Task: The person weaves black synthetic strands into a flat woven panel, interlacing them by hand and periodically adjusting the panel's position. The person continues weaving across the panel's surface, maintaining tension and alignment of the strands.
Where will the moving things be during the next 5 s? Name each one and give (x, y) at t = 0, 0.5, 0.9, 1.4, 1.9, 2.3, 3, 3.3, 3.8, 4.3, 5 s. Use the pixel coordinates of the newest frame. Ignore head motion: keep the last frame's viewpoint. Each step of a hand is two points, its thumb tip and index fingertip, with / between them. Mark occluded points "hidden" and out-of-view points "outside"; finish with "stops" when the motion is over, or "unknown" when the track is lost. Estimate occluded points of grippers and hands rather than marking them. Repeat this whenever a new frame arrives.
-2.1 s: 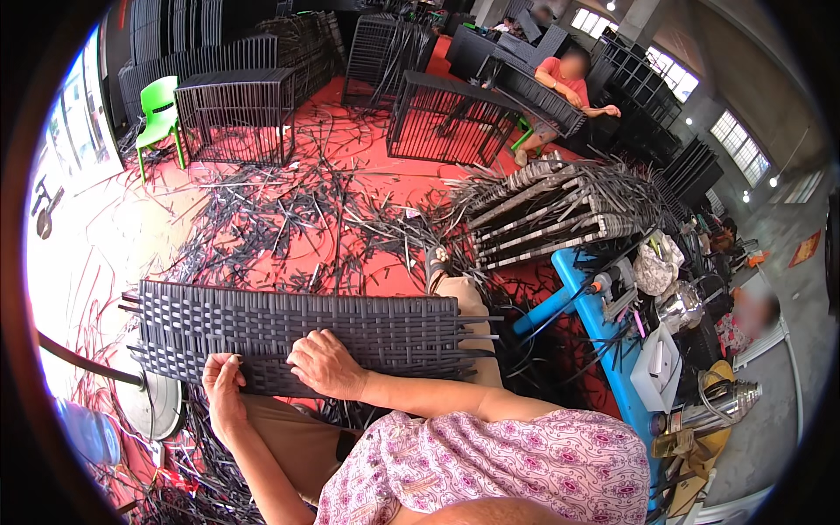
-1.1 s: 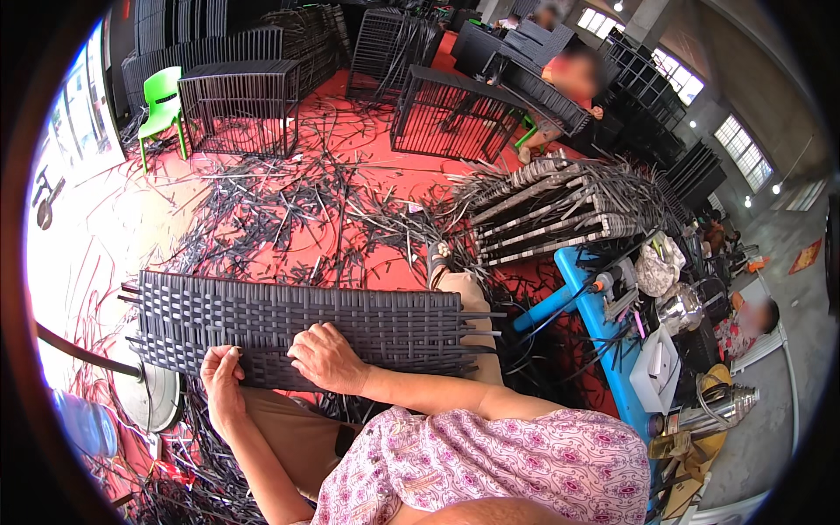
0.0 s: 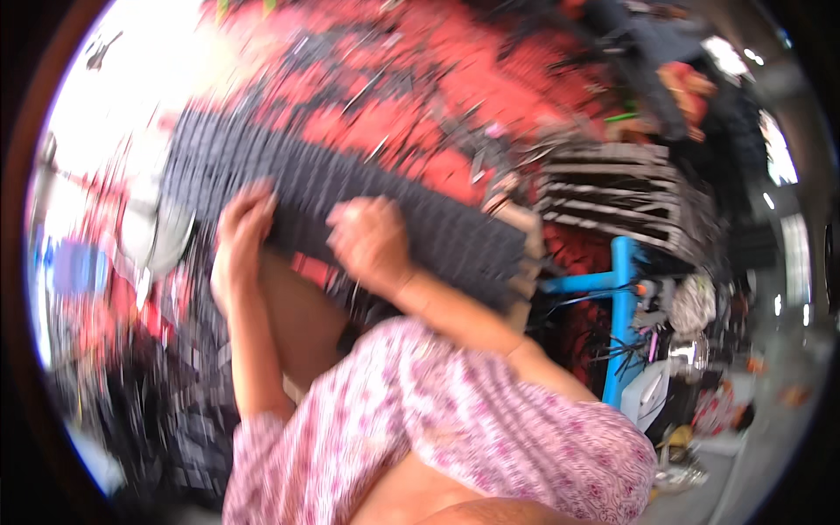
black woven panel: (344, 207) (347, 216) (335, 223) (335, 223) (343, 216) (343, 210) (335, 215) (334, 214) (330, 220) (336, 205) (335, 202)
black synthetic weaving strand: (284, 205) (279, 194) (298, 203) (317, 188) (318, 194) (307, 198) (303, 202) (297, 205) (265, 186) (290, 184) (279, 187)
left hand: (272, 202)/(271, 187) (269, 198)/(266, 185) (279, 201)/(279, 182) (290, 195)/(289, 184) (304, 201)/(296, 184) (297, 201)/(291, 183) (291, 206)/(287, 185) (289, 200)/(284, 185) (253, 185)/(248, 167) (278, 194)/(267, 181) (268, 192)/(266, 176)
right hand: (339, 235)/(339, 224) (407, 177)/(403, 161) (311, 192)/(307, 173) (329, 186)/(327, 186) (324, 194)/(324, 197) (317, 202)/(325, 201) (311, 202)/(318, 204) (303, 211)/(313, 203) (267, 200)/(269, 178) (292, 185)/(293, 184) (287, 194)/(294, 192)

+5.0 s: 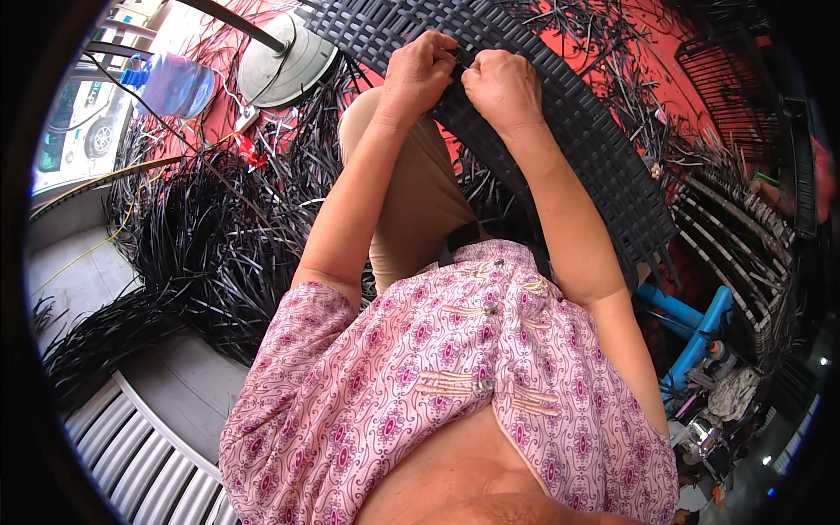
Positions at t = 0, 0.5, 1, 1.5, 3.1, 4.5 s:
black woven panel: (520, 100) (511, 97) (506, 94) (506, 93) (505, 69) (506, 98)
black synthetic weaving strand: (463, 60) (464, 62) (435, 46) (447, 23) (442, 40) hidden
left hand: (448, 60)/(451, 45) (447, 61)/(447, 47) (405, 34)/(401, 22) (419, 24)/(420, 12) (423, 44)/(419, 23) (364, 5)/outside
right hand: (472, 70)/(477, 71) (464, 67)/(471, 74) (470, 69)/(474, 54) (440, 33)/(437, 32) (437, 42)/(438, 36) (642, 142)/(665, 135)

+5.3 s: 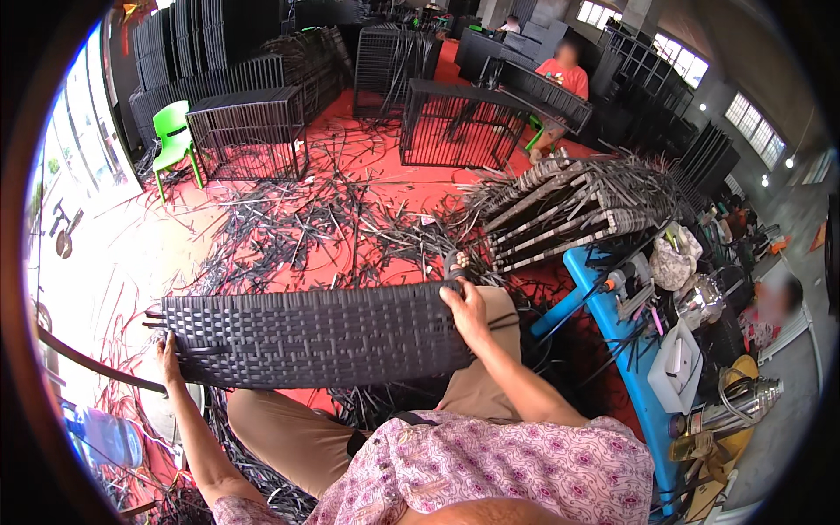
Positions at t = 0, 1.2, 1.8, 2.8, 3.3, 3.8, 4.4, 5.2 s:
black woven panel: (315, 337) (371, 349) (375, 345) (369, 362) (374, 352) (378, 352) (376, 353) (374, 359)
black synthetic weaving strand: (203, 350) (203, 350) (326, 376) (363, 385) (352, 350) (342, 361) stops
left hand: (169, 332)/(169, 335) (272, 410)/(252, 407) (326, 400)/(309, 389) (358, 404)/(347, 389) (341, 372)/(322, 365) (334, 376)/(319, 364) (333, 377)/(318, 365) (340, 381)/(321, 371)
right hand: (445, 288)/(453, 283) (508, 216)/(513, 218) (478, 228)/(492, 209) (367, 402)/(361, 394) (360, 370)/(357, 364) (353, 372)/(346, 362) (349, 369)/(342, 366) (344, 368)/(337, 362)

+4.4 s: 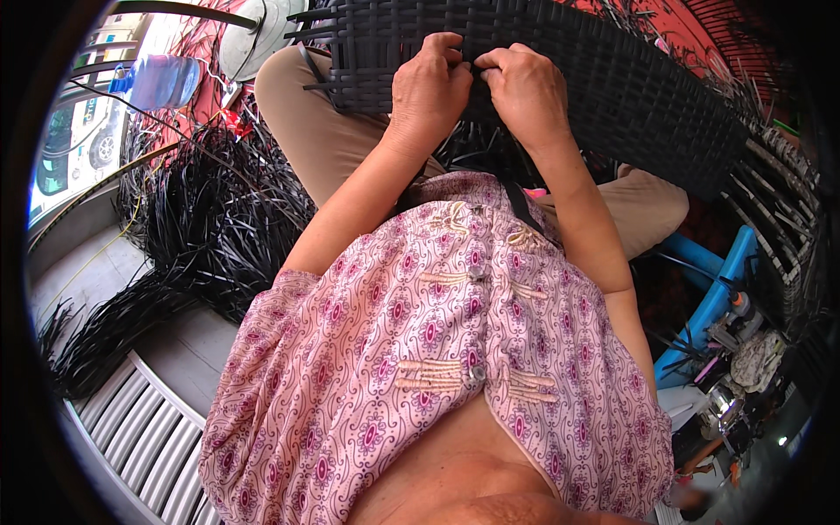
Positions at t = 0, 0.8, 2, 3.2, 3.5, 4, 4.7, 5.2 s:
black synthetic weaving strand: (474, 68) (470, 65) (482, 63) (415, 64) (451, 44) (441, 60) stops
left hand: (461, 65)/(454, 41) (466, 75)/(452, 47) (463, 74)/(463, 32) (405, 66)/(399, 35) (422, 53)/(406, 34) (423, 55)/(411, 32) (431, 56)/(416, 33) (420, 57)/(411, 35)
right hand: (489, 70)/(482, 61) (485, 64)/(483, 51) (494, 67)/(488, 54) (423, 75)/(425, 55) (455, 56)/(456, 47) (448, 65)/(455, 50) (450, 61)/(459, 51) (447, 66)/(446, 56)

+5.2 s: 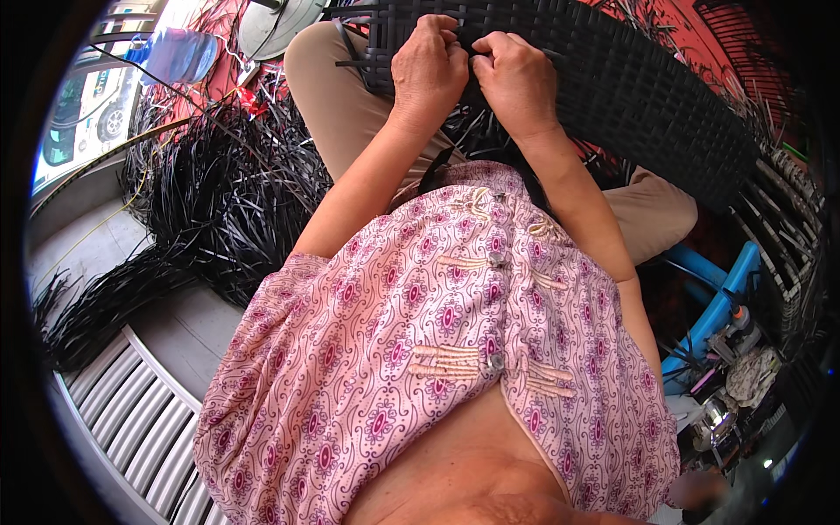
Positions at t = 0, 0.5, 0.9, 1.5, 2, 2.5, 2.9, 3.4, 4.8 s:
black woven panel: (572, 76) (566, 75) (562, 71) (558, 65) (560, 61) (557, 61) (556, 61) (553, 57) (547, 57)
black synthetic weaving strand: (469, 52) (464, 50) (460, 46) (400, 37) (436, 35) (428, 39) (424, 37) (417, 35) (388, 33)
left hand: (453, 47)/(447, 24) (452, 45)/(449, 19) (451, 47)/(442, 13) (387, 48)/(381, 25) (424, 35)/(406, 17) (417, 35)/(408, 16) (412, 38)/(404, 12) (408, 36)/(398, 18) (376, 32)/(365, 18)
right hand: (479, 57)/(480, 48) (475, 50)/(476, 43) (469, 48)/(475, 36) (413, 49)/(416, 33) (444, 38)/(449, 34) (436, 43)/(441, 33) (431, 38)/(433, 33) (420, 40)/(427, 27) (396, 28)/(408, 30)

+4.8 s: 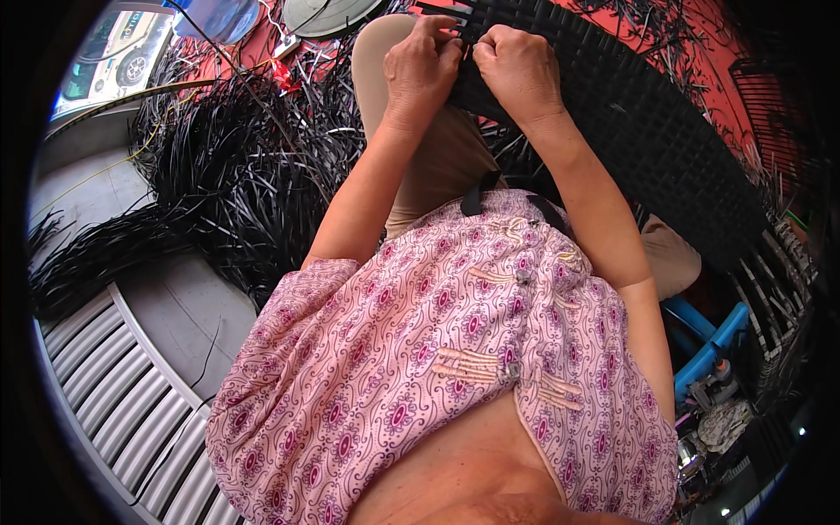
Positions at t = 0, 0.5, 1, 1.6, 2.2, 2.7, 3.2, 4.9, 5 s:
black woven panel: (617, 115) (614, 113) (614, 109) (617, 114) (615, 117) (616, 119) (615, 119) (641, 142) (641, 143)
black synthetic weaving strand: (469, 47) (465, 47) (462, 39) (461, 39) (432, 39) (436, 32) (437, 41) hidden hidden
left hand: (457, 42)/(449, 24) (454, 44)/(444, 21) (455, 43)/(446, 19) (456, 39)/(445, 20) (419, 33)/(410, 22) (422, 23)/(411, 13) (427, 38)/(424, 31) (541, 125)/(552, 88) (541, 125)/(552, 88)
right hand: (480, 45)/(489, 50) (479, 43)/(490, 49) (469, 45)/(480, 44) (461, 49)/(476, 45) (530, 104)/(544, 80) (519, 108)/(532, 85) (502, 120)/(532, 71) (631, 171)/(658, 165) (634, 170)/(661, 166)

